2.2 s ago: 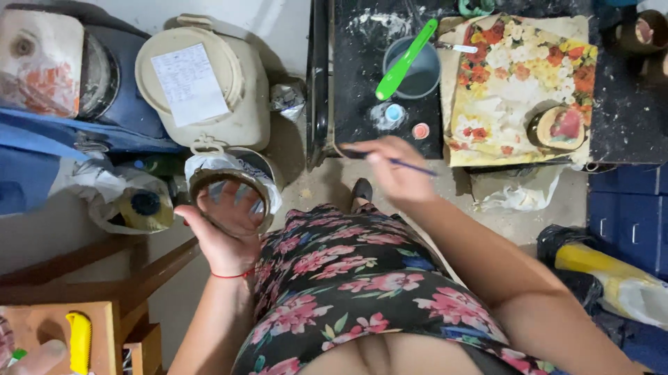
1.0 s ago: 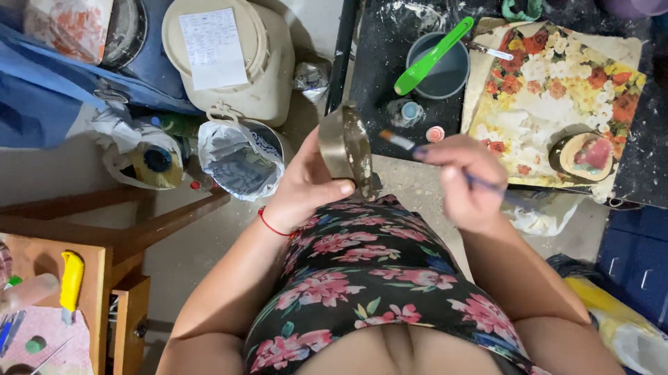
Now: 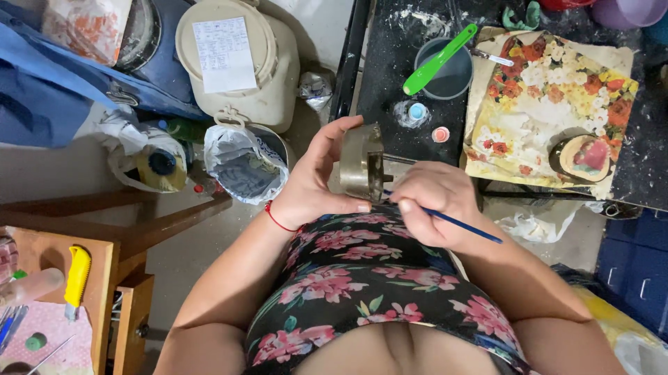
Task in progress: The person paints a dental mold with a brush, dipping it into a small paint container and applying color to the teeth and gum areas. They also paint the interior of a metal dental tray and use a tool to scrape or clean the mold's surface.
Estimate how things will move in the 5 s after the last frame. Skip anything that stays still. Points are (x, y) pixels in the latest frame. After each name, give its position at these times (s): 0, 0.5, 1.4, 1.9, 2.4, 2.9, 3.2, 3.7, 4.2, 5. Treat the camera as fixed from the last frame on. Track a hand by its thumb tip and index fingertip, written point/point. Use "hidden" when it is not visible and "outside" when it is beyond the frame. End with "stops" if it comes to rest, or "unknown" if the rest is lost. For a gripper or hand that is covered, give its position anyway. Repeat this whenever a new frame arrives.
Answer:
blue-handled paintbrush: (436, 215) (457, 213) (430, 179) (461, 137) (452, 124) (476, 127) (450, 171) (451, 173) (451, 183) (453, 226)
metal dental flask ring: (362, 161) (364, 164) (397, 172) (357, 156) (371, 159) (369, 158) (374, 166) (374, 170) (374, 174) (372, 164)
left hand: (374, 216)/(361, 119) (376, 208)/(359, 121) (372, 196)/(378, 131) (360, 200)/(349, 123) (367, 202)/(366, 128) (361, 184)/(366, 127) (362, 176)/(372, 148) (363, 188)/(374, 150) (367, 197)/(378, 146) (371, 216)/(366, 125)
right hand: (403, 197)/(394, 199) (429, 192)/(415, 191) (403, 215)/(413, 154) (455, 133)/(448, 118) (441, 116)/(437, 117) (462, 119)/(460, 118) (436, 160)/(425, 156) (423, 165)/(411, 168) (420, 174)/(407, 176) (425, 207)/(416, 209)

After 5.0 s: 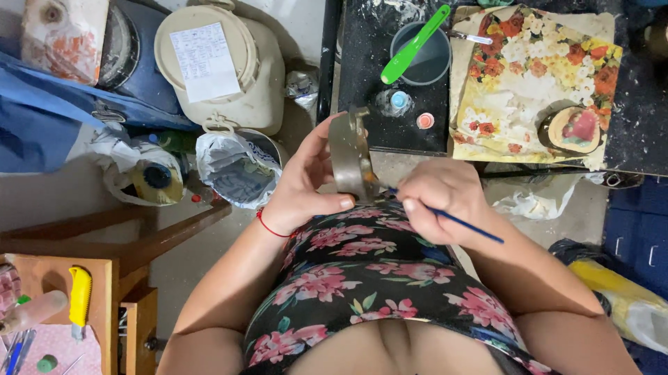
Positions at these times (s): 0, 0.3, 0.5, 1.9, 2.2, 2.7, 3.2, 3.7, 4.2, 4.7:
blue-handled paintbrush: (436, 210) (434, 213) (436, 211) (411, 173) (410, 176) (441, 117) (442, 113) (428, 162) (421, 170) (431, 169)
metal dental flask ring: (352, 156) (352, 159) (351, 164) (379, 174) (369, 170) (344, 155) (342, 155) (354, 156) (353, 160) (353, 163)
left hand: (355, 208)/(343, 118) (357, 215)/(337, 114) (362, 217)/(339, 116) (370, 193)/(391, 175) (358, 207)/(352, 130) (337, 173)/(338, 125) (326, 154)/(339, 120) (337, 153)/(342, 129) (336, 152)/(355, 132) (342, 172)/(354, 137)
right hand: (407, 194)/(399, 197) (399, 195)/(390, 197) (397, 194)/(391, 194) (412, 191)/(380, 165) (371, 229)/(387, 146) (426, 110)/(421, 106) (429, 104)/(422, 103) (416, 154)/(401, 152) (396, 168)/(388, 173) (407, 166)/(398, 175)

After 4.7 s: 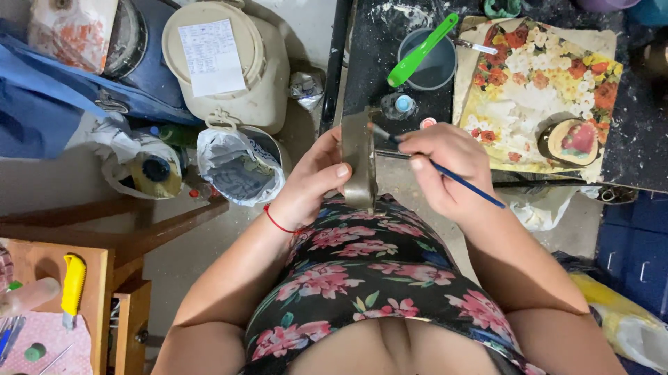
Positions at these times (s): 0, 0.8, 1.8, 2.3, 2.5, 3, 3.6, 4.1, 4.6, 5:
blue-handled paintbrush: (436, 168) (430, 207) (480, 232) (546, 284) (596, 297) (634, 316) outside outside outside outside
metal dental flask ring: (359, 159) (357, 160) (371, 181) (562, 168) (599, 146) (597, 146) (588, 145) (641, 126) outside hidden
denture mold in metal base: (571, 142) (571, 142) (571, 142) (571, 142) (571, 142) (571, 142) (580, 144) (637, 124) outside hidden
left hand: (348, 167)/(360, 135) (359, 200)/(355, 118) (377, 220)/(372, 143) (534, 191)/(598, 137) (571, 172)/(618, 127) (582, 168)/(607, 128) (572, 167)/(607, 124) (612, 139)/outside outside outside
right hand: (413, 164)/(403, 173) (396, 193)/(388, 195) (468, 223)/(456, 207) (540, 269)/(535, 262) (590, 284)/(583, 275) (628, 302)/(624, 295) outside/(665, 299) outside outside outside

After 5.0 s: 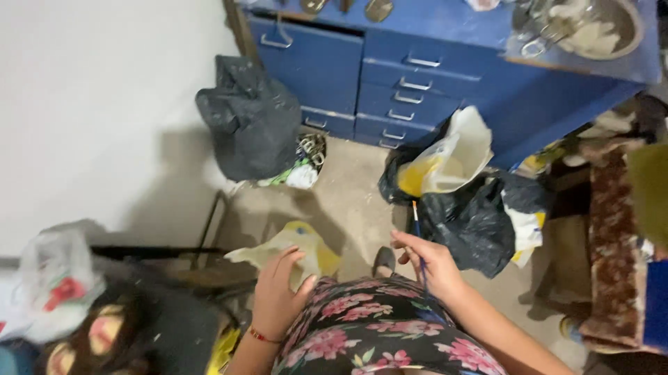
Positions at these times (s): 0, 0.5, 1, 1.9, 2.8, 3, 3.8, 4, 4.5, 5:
blue-handled paintbrush: (421, 250) (475, 139) (413, 54) outside hidden hidden hidden hidden outside (299, 48)
denture mold with teeth in metal base: hidden hidden outside outside (275, 9) (273, 11) (270, 16) (263, 19) (278, 74) (306, 192)
metal dental flask ring: hidden hidden outside hidden outside outside outside outside outside (296, 55)
left hand: (315, 276)/(305, 256) (376, 176)/(370, 156) (300, 67)/(294, 54) outside (250, 24)/(284, 15) (248, 24)/(288, 19) (245, 27)/(283, 23) (236, 30)/(276, 26) (248, 92)/(283, 75) (288, 228)/(293, 182)
right hand: (409, 250)/(395, 238) (457, 146)/(452, 138) outside outside outside outside outside outside outside (318, 72)/(312, 65)

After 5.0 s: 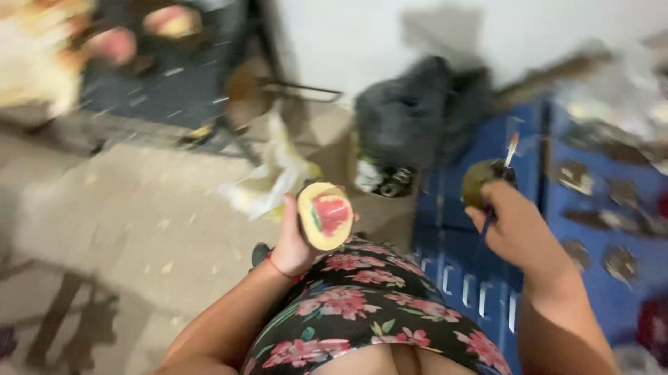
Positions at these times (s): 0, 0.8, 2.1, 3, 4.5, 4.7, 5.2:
blue-handled paintbrush: (499, 185) (129, 162) outside outside outside stops
denture mold with teeth in metal base: (326, 216) outside outside outside outside outside outside
metal dental flask ring: (488, 184) (110, 150) outside stops
left hand: (285, 198)/(339, 194) outside outside outside outside outside outside
right hand: (472, 209)/(480, 201) (138, 169)/(144, 157) outside outside outside outside outside

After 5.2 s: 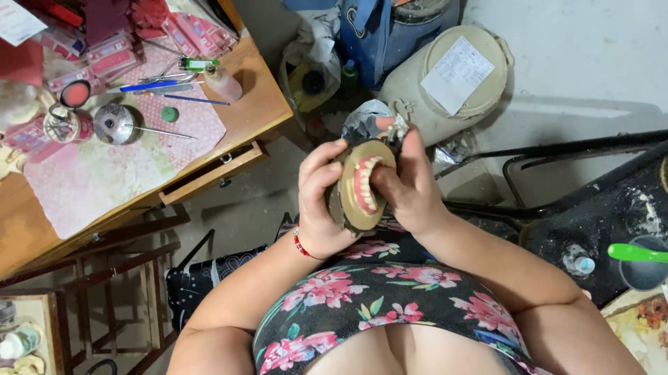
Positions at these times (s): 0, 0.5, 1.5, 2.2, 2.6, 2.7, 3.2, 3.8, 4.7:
denture mold with teeth in metal base: (366, 184) (351, 183) (373, 179) (384, 181) (383, 178) (385, 179) (381, 192) (344, 190) (335, 189)
yellow utility knife: (398, 141) (382, 146) (419, 158) (421, 157) (421, 167) (423, 169) (418, 170) (425, 162) (414, 164)
left hand: (382, 197)/(340, 170) (364, 201)/(321, 174) (336, 197)/(330, 154) (302, 170)/(317, 169) (352, 176)/(355, 143) (353, 170)/(357, 143) (356, 155)/(385, 168) (307, 172)/(357, 161) (284, 165)/(360, 168)
right hand: (379, 178)/(381, 128) (371, 181)/(365, 163) (403, 181)/(391, 135) (409, 177)/(392, 140) (414, 165)/(403, 142) (416, 163)/(405, 144) (399, 169)/(384, 152) (413, 162)/(404, 153) (346, 218)/(399, 168)

